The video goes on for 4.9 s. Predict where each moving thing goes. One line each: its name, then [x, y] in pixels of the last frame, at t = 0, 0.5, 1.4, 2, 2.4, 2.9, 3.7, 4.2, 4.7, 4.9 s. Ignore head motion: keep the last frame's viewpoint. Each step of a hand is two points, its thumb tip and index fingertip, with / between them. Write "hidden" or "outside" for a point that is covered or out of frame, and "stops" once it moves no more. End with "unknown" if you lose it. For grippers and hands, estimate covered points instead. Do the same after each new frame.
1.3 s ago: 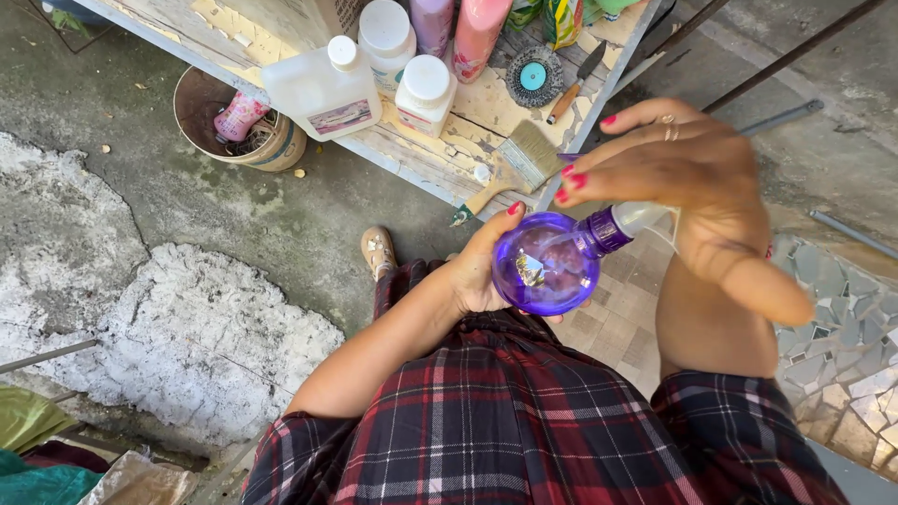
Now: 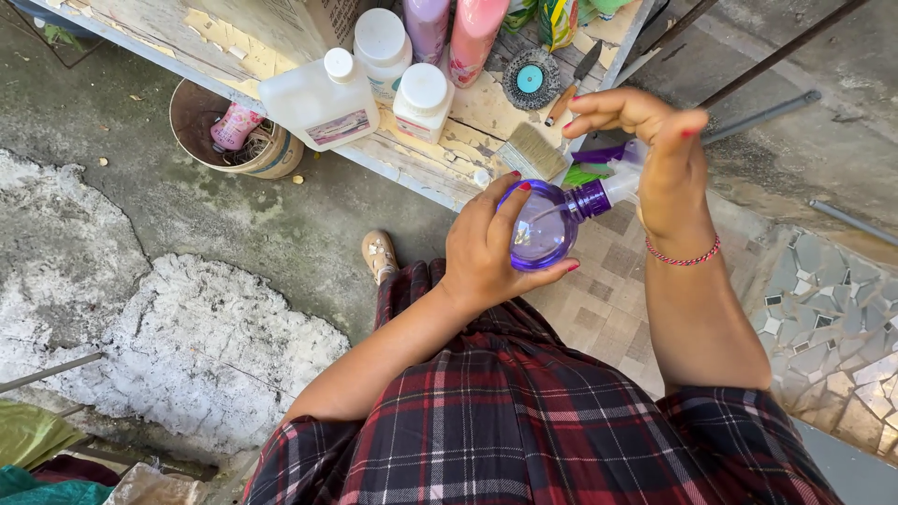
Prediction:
purple spray bottle: [553, 219] [533, 219] [545, 222] [534, 199] [540, 211] [532, 200] [540, 190] [502, 185] [505, 195] [509, 190]
left hand: [574, 263]/[521, 185] [474, 186]/[535, 203] [534, 230]/[524, 192] [553, 237]/[497, 170] [513, 205]/[533, 190] [542, 236]/[502, 173] [529, 238]/[484, 161] [516, 223]/[471, 170] [508, 240]/[478, 171] [508, 241]/[479, 163]
right hand: [708, 129]/[583, 116] [846, 125]/[630, 87] [794, 134]/[587, 138] [721, 101]/[557, 106] [728, 95]/[601, 44] [647, 88]/[573, 67] [565, 139]/[560, 142] [544, 150]/[539, 130] [528, 186]/[515, 177] [527, 184]/[519, 169]

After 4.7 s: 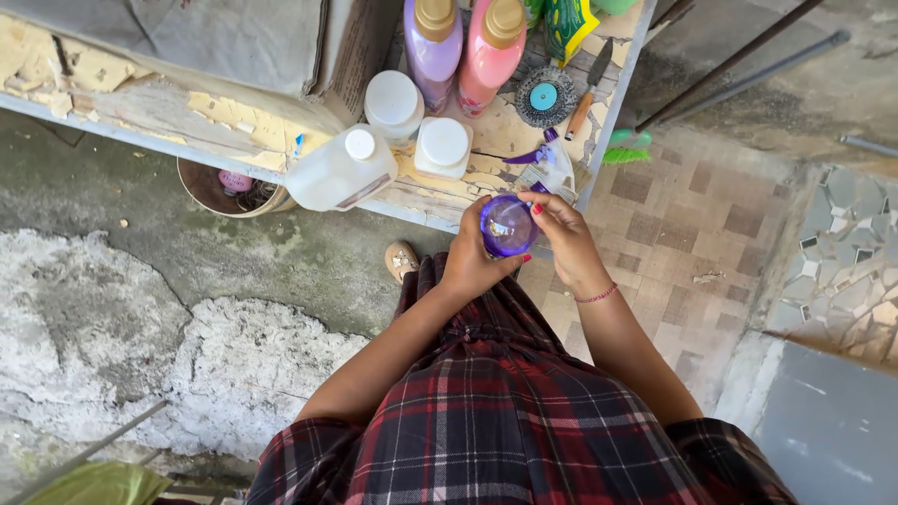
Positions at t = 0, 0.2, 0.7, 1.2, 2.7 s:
purple spray bottle: [516, 215] [520, 209] [521, 142] [514, 132] [514, 132]
left hand: [526, 260]/[485, 196] [526, 261]/[485, 189] [477, 235]/[453, 206] [483, 231]/[456, 194] [613, 149]/[599, 101]
right hand: [539, 204]/[523, 196] [537, 202]/[526, 187] [518, 166]/[517, 136] [520, 192]/[525, 161] [607, 121]/[604, 93]

